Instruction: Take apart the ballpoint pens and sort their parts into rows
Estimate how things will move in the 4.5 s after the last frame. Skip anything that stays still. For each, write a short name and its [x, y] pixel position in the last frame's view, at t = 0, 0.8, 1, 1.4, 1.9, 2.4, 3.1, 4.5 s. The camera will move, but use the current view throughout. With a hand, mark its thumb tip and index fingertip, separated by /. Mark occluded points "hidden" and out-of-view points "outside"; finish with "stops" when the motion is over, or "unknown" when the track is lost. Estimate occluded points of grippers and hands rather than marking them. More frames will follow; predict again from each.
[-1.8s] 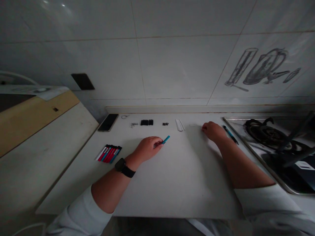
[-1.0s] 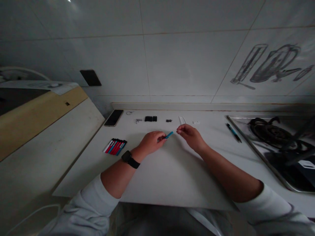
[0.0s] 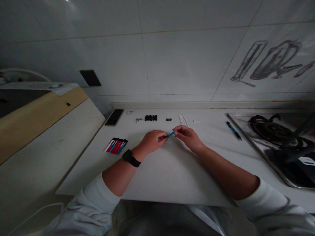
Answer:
blue pen barrel with black clicker: [170, 135] [170, 140] [170, 141] [170, 143] [171, 143] [171, 143] [171, 143] [165, 131]
thin white ink refill: [185, 121] [185, 121] [185, 121] [185, 121] [185, 120] [186, 120] [193, 126] [180, 132]
left hand: [166, 140]/[167, 139] [166, 142]/[166, 141] [166, 144]/[167, 142] [167, 145]/[168, 143] [167, 145]/[168, 143] [167, 145]/[167, 144] [167, 145]/[167, 143] [161, 134]/[161, 132]
right hand: [174, 133]/[174, 131] [176, 141]/[174, 141] [177, 143]/[174, 143] [177, 145]/[174, 144] [190, 126]/[187, 124] [190, 126]/[190, 126] [201, 131]/[202, 131] [190, 136]/[186, 135]

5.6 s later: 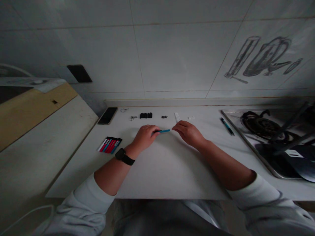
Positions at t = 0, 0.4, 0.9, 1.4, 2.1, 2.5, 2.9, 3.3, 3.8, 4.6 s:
blue pen barrel with black clicker: [163, 131] [164, 133] [164, 141] stops
thin white ink refill: [171, 130] [171, 132] [172, 141] stops
black pen grip section: [152, 115] [152, 115] [152, 115] [152, 115] [152, 115] [152, 116] [152, 117] [158, 116] [172, 126] [168, 129]
silver pen tip cone: hidden hidden hidden hidden hidden hidden [134, 122] [148, 122] [163, 124] [162, 130]
left hand: [160, 133]/[160, 132] [159, 135]/[160, 133] [160, 143]/[161, 140] [133, 120]/[132, 115] [133, 124]/[133, 120] [132, 123]/[133, 121] [134, 123]/[136, 124] [148, 126]/[150, 125] [162, 126]/[162, 124] [161, 131]/[162, 129]
right hand: [177, 129]/[172, 131] [175, 131]/[171, 132] [173, 141]/[171, 142] [173, 133]/[171, 133] [161, 118]/[159, 115] [157, 117]/[152, 115] [155, 118]/[152, 119] [158, 118]/[156, 116] [172, 128]/[171, 126] [172, 132]/[170, 130]

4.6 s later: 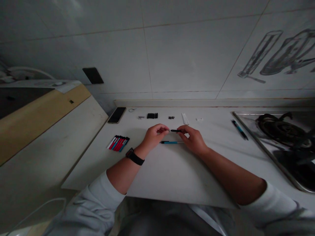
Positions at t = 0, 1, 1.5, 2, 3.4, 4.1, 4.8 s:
black pen grip section: [175, 130] [175, 132] [175, 132] [175, 132] [174, 133] [168, 126] [166, 125]
right hand: [179, 133]/[177, 131] [178, 134]/[176, 133] [178, 133]/[178, 136] [178, 136]/[177, 131] [178, 133]/[179, 139] [180, 114]/[178, 116] [177, 122]/[175, 121]

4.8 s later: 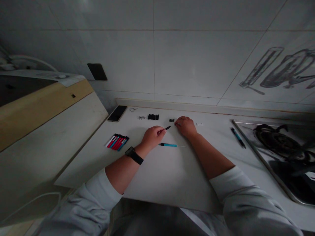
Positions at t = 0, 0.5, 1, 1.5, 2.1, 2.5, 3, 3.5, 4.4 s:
blue pen barrel with black clicker: [169, 145] [169, 145] [169, 145] [169, 145] [169, 145] [168, 146] [177, 145] [182, 127] [192, 124]
thin white ink refill: [181, 146] [181, 146] [181, 146] [181, 146] [181, 146] [183, 144] [187, 141] [190, 139] [182, 130]
black pen grip section: [167, 128] [167, 131] [170, 133] [171, 134] [169, 133] [165, 128] [167, 129] [167, 128] [173, 134]
small dark pen spring: [175, 122] [177, 130] [176, 132] [176, 134] hidden hidden hidden hidden hidden
left hand: [166, 131]/[165, 133] [166, 133]/[166, 133] [168, 136]/[169, 135] [169, 137]/[170, 135] [168, 135]/[171, 132] [166, 132]/[167, 129] [167, 133]/[167, 131] [166, 132]/[167, 129] [171, 138]/[172, 135]
right hand: [177, 125]/[175, 124] [180, 130]/[177, 131] [179, 134]/[178, 133] [179, 135]/[176, 134] [176, 137]/[175, 133] [174, 146]/[172, 146] [182, 147]/[183, 148] [184, 131]/[182, 132] [187, 128]/[188, 127]

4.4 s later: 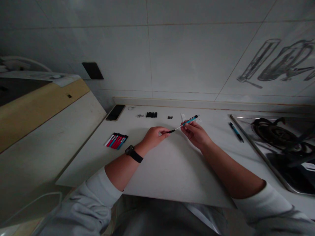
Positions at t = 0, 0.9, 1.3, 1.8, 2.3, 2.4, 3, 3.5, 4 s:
blue pen barrel with black clicker: [190, 120] [183, 127] stops
left hand: [169, 134]/[171, 132] [169, 134]/[171, 132] [169, 133]/[170, 136] [167, 128]/[168, 133] [168, 130]/[167, 134] stops
right hand: [185, 124]/[186, 123] [178, 131]/[178, 128] stops

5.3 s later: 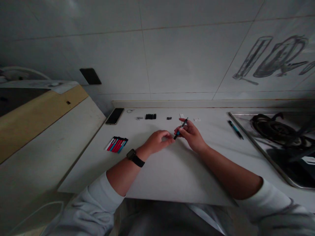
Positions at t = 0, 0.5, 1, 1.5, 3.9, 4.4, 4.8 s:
blue pen barrel with black clicker: [182, 127] [184, 125] [187, 123] [217, 108] hidden [230, 125] [230, 125]
black pen grip section: [176, 136] [181, 136] [184, 134] [209, 120] hidden [235, 135] [236, 135]
silver pen tip cone: [174, 140] [180, 141] [183, 139] [206, 124] hidden hidden hidden
left hand: [173, 139]/[171, 138] [167, 131]/[169, 130] [168, 133]/[170, 131] [168, 134]/[168, 131] [168, 139]/[171, 136] stops
right hand: [179, 128]/[179, 120] [183, 125]/[184, 115] [187, 122]/[189, 113] [217, 106]/[223, 96] unknown

